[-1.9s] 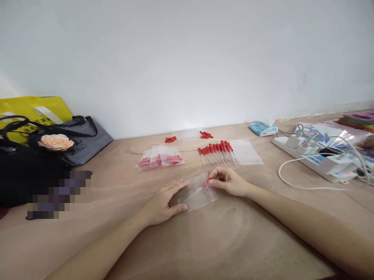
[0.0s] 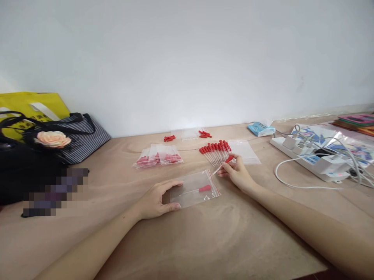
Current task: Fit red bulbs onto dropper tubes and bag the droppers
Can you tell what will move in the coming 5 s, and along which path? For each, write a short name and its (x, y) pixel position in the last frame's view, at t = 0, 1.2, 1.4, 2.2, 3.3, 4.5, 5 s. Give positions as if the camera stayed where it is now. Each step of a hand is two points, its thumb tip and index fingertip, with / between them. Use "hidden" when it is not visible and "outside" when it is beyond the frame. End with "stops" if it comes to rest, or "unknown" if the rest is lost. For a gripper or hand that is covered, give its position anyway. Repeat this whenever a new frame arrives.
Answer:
dropper with red bulb: (223, 165) (196, 190) (195, 190) (195, 190) hidden hidden hidden
right hand: (222, 161)/(227, 156) (211, 185)/(210, 190) (216, 168)/(215, 169) (210, 152)/(210, 151) (208, 180)/(207, 181) (203, 154)/(207, 151) (227, 156)/(233, 148)

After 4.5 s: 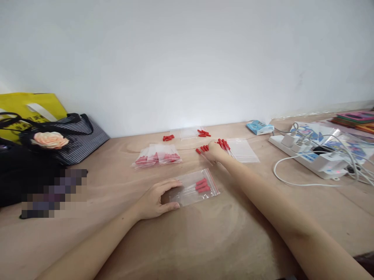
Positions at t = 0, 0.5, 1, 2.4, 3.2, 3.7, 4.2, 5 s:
clear zip bag: (195, 187) (196, 188) (196, 187) (196, 187) (198, 186) (196, 187) (196, 189) (208, 169)
dropper with red bulb: hidden (228, 159) (205, 174) (193, 182) (193, 182) hidden hidden hidden
dropper with red bulb: (203, 156) (203, 156) (203, 156) hidden (211, 168) (196, 181) (195, 182) hidden
left hand: (179, 206)/(184, 186) (179, 205)/(183, 184) (179, 205)/(181, 182) (178, 206)/(183, 188) (179, 204)/(182, 182) (179, 204)/(184, 183) (179, 205)/(185, 185) (207, 186)/(206, 173)
right hand: (202, 153)/(206, 151) (226, 155)/(232, 146) (213, 167)/(213, 164) unknown

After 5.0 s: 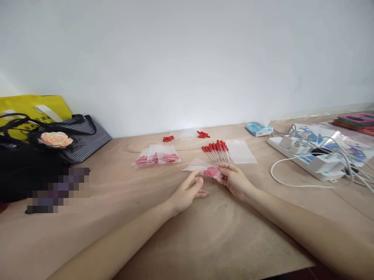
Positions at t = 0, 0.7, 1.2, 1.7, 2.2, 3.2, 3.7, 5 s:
clear zip bag: (203, 169) (186, 156) stops
clear zip bag: hidden hidden (239, 146) (195, 180) (186, 173) (189, 194) (203, 200) hidden
dropper with red bulb: hidden hidden hidden hidden hidden (230, 152) (228, 149) (224, 171)
left hand: (204, 186)/(203, 173) (185, 159)/(181, 152) (175, 174)/(175, 167) (185, 171)/(185, 167) (177, 165)/(179, 170) (188, 217)/(196, 191) (193, 213)/(200, 194) unknown
right hand: (221, 170)/(222, 163) (241, 150)/(246, 150) (251, 143)/(250, 143) (204, 160)/(209, 163) (197, 179)/(199, 169) (225, 144)/(227, 144) (228, 135)/(227, 139) (233, 159)/(234, 161)

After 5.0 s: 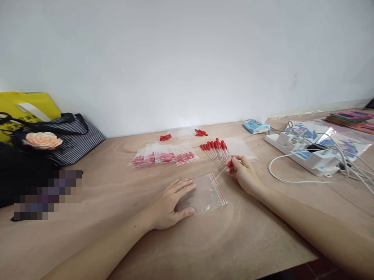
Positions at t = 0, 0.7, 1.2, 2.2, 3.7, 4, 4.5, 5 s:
dropper with red bulb: (224, 170) (204, 195) (198, 194) (198, 194) (198, 194) (198, 194) (198, 194) hidden
dropper with red bulb: hidden hidden hidden (225, 164) (200, 188) (200, 188) (200, 188) hidden
dropper with red bulb: hidden hidden hidden hidden (229, 148) (225, 163) (212, 171) (198, 182)
right hand: (232, 157)/(233, 159) (214, 190)/(218, 188) (218, 156)/(218, 158) (230, 149)/(231, 156) (229, 133)/(229, 137) (233, 148)/(233, 152) (220, 161)/(223, 164) (206, 179)/(206, 179)

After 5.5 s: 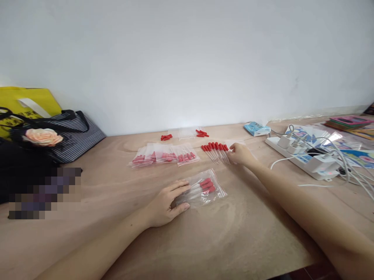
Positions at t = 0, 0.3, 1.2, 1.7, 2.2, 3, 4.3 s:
dropper with red bulb: hidden (231, 154) (216, 170) (200, 182) (198, 183) (198, 183) hidden
dropper with red bulb: hidden hidden hidden hidden hidden (232, 156) (198, 181)
right hand: (229, 154)/(229, 151) (228, 153)/(228, 151) (219, 164)/(222, 163) (208, 174)/(207, 175) (224, 156)/(223, 156) (231, 152)/(234, 143) (205, 176)/(210, 177)

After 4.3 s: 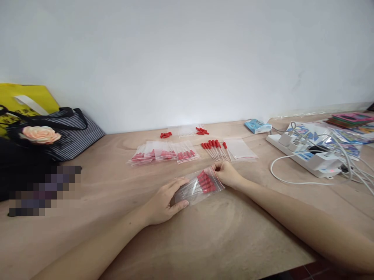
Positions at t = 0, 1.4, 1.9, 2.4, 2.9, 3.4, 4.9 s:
clear zip bag: (199, 187) (196, 167) (182, 150) stops
clear zip bag: hidden hidden hidden (248, 139) (204, 197) (202, 190) (202, 188)
dropper with red bulb: (227, 150) (227, 150) (227, 150) (227, 150) (227, 150) (227, 151) (217, 169)
left hand: (186, 202)/(191, 181) (201, 166)/(199, 163) (185, 149)/(182, 144) (181, 168)/(182, 164) (178, 181)/(182, 174) (192, 207)/(197, 187) (191, 204)/(196, 180)
right hand: (204, 174)/(209, 175) (211, 164)/(211, 166) (244, 152)/(253, 151) (255, 137)/(257, 140) (208, 182)/(207, 178) (227, 147)/(229, 147) (219, 167)/(223, 163)

